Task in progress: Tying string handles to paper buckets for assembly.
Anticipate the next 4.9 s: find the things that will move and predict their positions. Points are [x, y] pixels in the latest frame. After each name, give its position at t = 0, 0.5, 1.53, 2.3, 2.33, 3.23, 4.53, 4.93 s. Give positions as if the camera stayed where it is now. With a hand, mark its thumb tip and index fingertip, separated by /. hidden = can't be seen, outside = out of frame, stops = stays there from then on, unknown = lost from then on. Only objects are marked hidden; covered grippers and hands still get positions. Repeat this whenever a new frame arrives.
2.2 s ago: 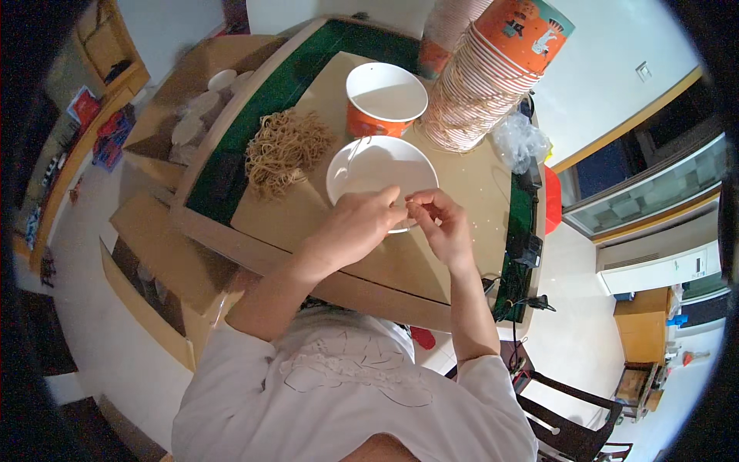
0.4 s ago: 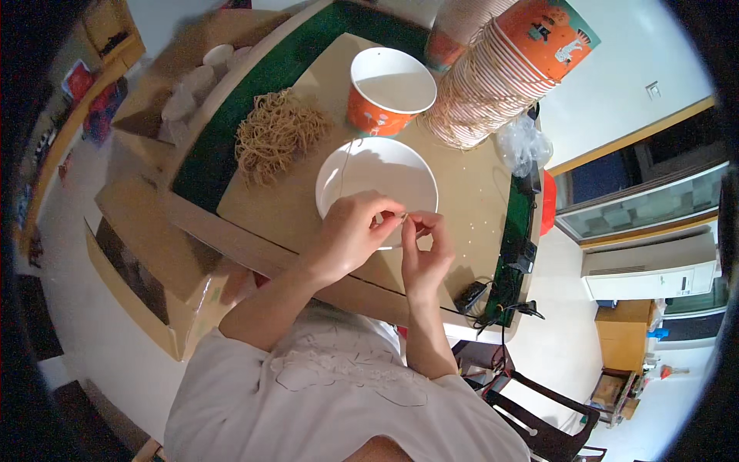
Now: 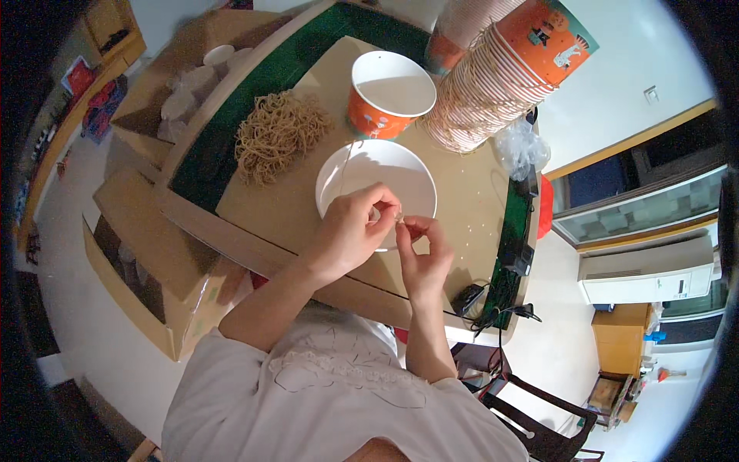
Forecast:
orange paper bucket: [375, 187] [378, 184] [374, 195] [365, 207] [366, 205] [368, 224] [406, 186] outside
piece of tan string: [344, 173] [352, 166] [357, 171] [408, 210] [405, 209] hidden [433, 176] outside
left hand: [392, 213]/[392, 209] [398, 210]/[393, 207] [408, 231]/[404, 224] [392, 208]/[405, 192] [377, 196]/[394, 179] [339, 172]/[352, 180] [416, 98]/[420, 97] unknown
right hand: [402, 227]/[407, 222] [399, 228]/[404, 226] [416, 241]/[419, 237] [424, 231]/[433, 219] [425, 226]/[435, 215] [403, 208]/[401, 202] [464, 298]/[472, 143] [571, 152]/[587, 126]

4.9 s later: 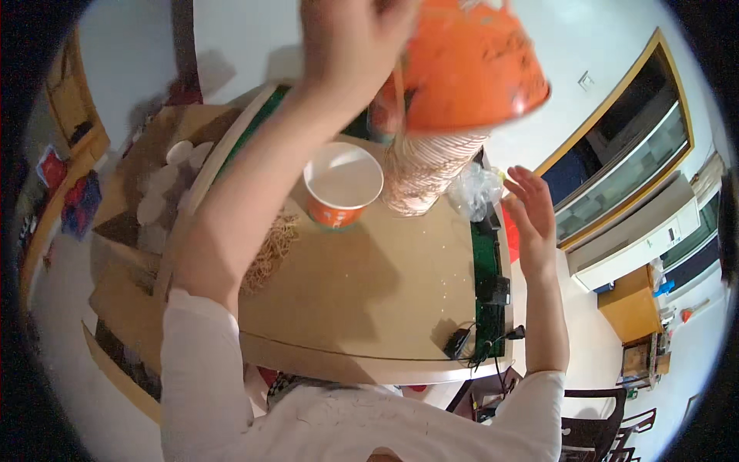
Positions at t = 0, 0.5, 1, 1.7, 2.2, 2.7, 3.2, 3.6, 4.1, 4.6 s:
orange paper bucket: [468, 64] [484, 80] [476, 126] stops
orange paper bucket: [342, 185] [342, 185] [336, 197] [371, 278] [371, 278] [371, 278] [371, 278] [371, 278] [373, 276] [364, 273]
piece of tan string: [398, 87] [436, 102] [459, 114] [459, 114] [459, 114] hidden hidden hidden hidden hidden
piece of tan string: hidden hidden hidden hidden [241, 239] [309, 305] [364, 348] [371, 344] [368, 335] [380, 342]
left hand: outside [523, 86]/[539, 48] [343, 240]/[350, 232] [254, 311]/[255, 303] [207, 191]/[210, 176] [345, 345]/[357, 337] [355, 348]/[357, 341] [366, 348]/[369, 339] [356, 317]/[365, 304] [371, 319]/[382, 306]
right hand: [508, 202]/[518, 170] [481, 231]/[481, 212] [406, 231]/[407, 209] [393, 340]/[390, 337] [417, 347]/[418, 346] [328, 363]/[336, 314] [367, 355]/[366, 350] [372, 351]/[373, 346] [371, 333]/[373, 332] [381, 321]/[383, 319]

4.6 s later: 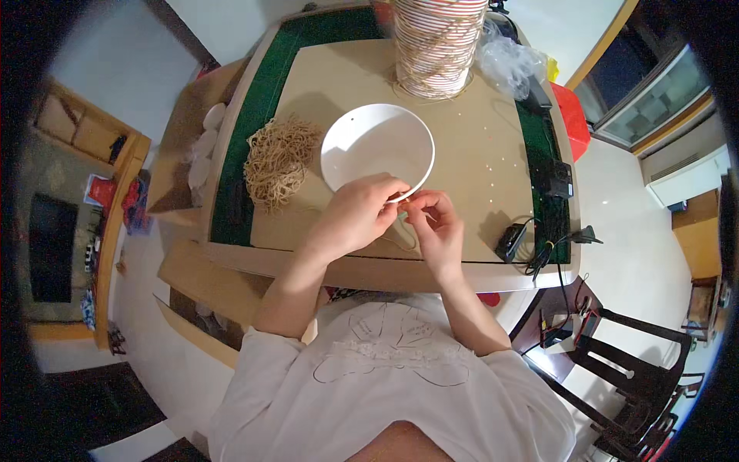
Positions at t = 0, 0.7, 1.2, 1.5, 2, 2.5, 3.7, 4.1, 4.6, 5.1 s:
orange paper bucket: [378, 152] [369, 158] [358, 171] [363, 179] [349, 182] [338, 181] stops
piece of tan string: [410, 234] [412, 211] [392, 212] [371, 238] [395, 217] [383, 232] [389, 230] [386, 225] [396, 204] [404, 179]
left hand: [394, 205]/[404, 189] [405, 192]/[402, 190] [406, 182]/[406, 187] [409, 190]/[413, 191] [401, 177]/[399, 179] [400, 204]/[410, 203] [397, 210]/[393, 204] [400, 213]/[391, 202] [375, 216]/[382, 208] [396, 201]/[392, 202]
right hand: [409, 208]/[412, 206] [417, 208]/[419, 207] [372, 247]/[364, 240] [413, 178]/[412, 169] [411, 193]/[415, 185] [422, 183]/[417, 172] [408, 212]/[411, 203] [412, 198]/[411, 188] [408, 181]/[407, 180] [412, 178]/[409, 176]

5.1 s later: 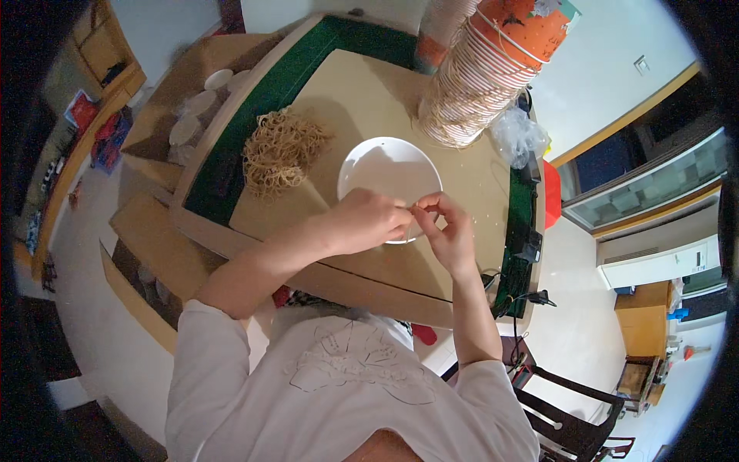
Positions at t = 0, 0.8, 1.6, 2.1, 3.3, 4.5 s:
piece of tan string: [411, 211] [410, 225] [407, 220] [406, 215] [403, 215] [400, 223]
left hand: [399, 228]/[394, 228] [403, 224]/[401, 221] [408, 210]/[404, 209] [403, 208]/[402, 207] [400, 209]/[399, 209] [394, 223]/[394, 216]
right hand: [418, 212]/[416, 210] [412, 231]/[413, 224] [409, 228]/[418, 224] [406, 227]/[412, 222] [410, 225]/[419, 220] [415, 229]/[422, 225]

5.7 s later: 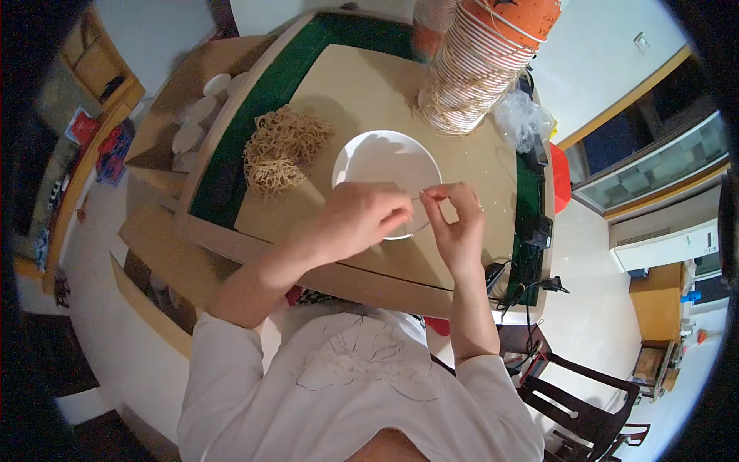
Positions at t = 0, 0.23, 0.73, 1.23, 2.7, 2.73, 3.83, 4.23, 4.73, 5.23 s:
orange paper bucket: [387, 181] [387, 180] [386, 177] [382, 177] [392, 161] [393, 161] [380, 175] [379, 175] [379, 175] [373, 166]
piece of tan string: [417, 208] [415, 225] [408, 215] [415, 214] [393, 209] [394, 209] [401, 214] [402, 214] [410, 218] [395, 210]
left hand: [401, 215]/[400, 209] [420, 230]/[413, 230] [407, 230]/[412, 215] [416, 222]/[409, 223] [387, 205]/[391, 207] [387, 202]/[391, 203] [377, 218]/[379, 214] [369, 214]/[385, 218] [401, 215]/[404, 209] [399, 192]/[400, 196]
right hand: [428, 201]/[430, 197] [423, 231]/[427, 221] [422, 216]/[425, 211] [433, 218]/[433, 208] [426, 200]/[425, 197] [426, 199]/[425, 196] [410, 203]/[410, 197] stops

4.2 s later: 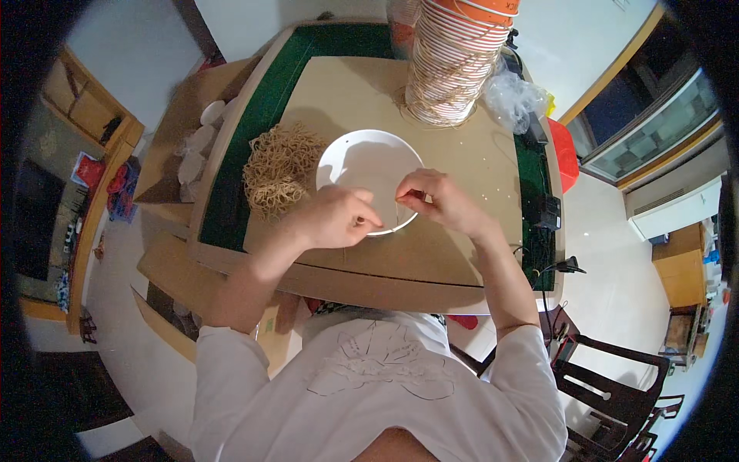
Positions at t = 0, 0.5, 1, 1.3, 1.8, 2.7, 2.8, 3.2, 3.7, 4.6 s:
orange paper bucket: [371, 180] [371, 180] [361, 173] [358, 173] stops
piece of tan string: [397, 216] [406, 219] [389, 213] [381, 216] [392, 204] [391, 214] [391, 214] [390, 210] [389, 210] [386, 203]
left hand: [365, 220]/[381, 222] [395, 217]/[397, 211] [391, 195]/[393, 199] [394, 196]/[397, 200] [392, 199]/[394, 200] [378, 187]/[383, 176] [379, 190]/[384, 181] [383, 191]/[386, 186] [378, 189]/[378, 189] [378, 182]/[381, 183]

